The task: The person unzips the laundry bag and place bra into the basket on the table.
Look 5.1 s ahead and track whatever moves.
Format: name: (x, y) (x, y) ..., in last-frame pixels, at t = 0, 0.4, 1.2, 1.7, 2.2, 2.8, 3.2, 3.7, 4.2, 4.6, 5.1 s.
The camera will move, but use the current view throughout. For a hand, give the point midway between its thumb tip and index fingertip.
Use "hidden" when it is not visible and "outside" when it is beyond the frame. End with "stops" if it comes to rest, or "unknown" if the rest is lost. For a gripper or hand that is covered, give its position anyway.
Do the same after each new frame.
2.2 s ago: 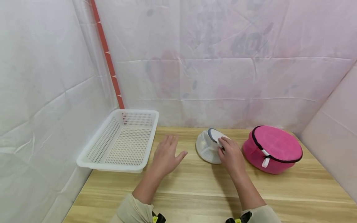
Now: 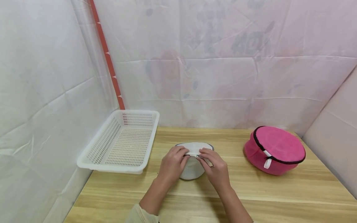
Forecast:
left hand: (195, 156) (202, 157) (202, 158) (202, 158) (201, 158) (199, 157) (203, 158) (203, 159) (200, 157) (196, 154) (195, 154)

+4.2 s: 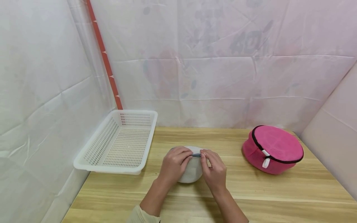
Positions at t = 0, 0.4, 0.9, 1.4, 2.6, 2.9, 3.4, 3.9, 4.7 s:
right hand: (207, 155) (207, 155) (205, 156) (200, 159) (204, 155) (206, 155) (205, 156) (202, 157) (199, 158)

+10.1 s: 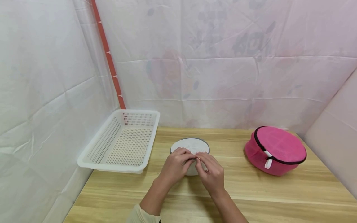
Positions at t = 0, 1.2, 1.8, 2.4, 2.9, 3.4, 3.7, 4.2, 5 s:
left hand: (201, 161) (196, 158) (200, 160) (202, 161) (201, 161) (198, 160) (195, 157) (195, 157) (203, 160)

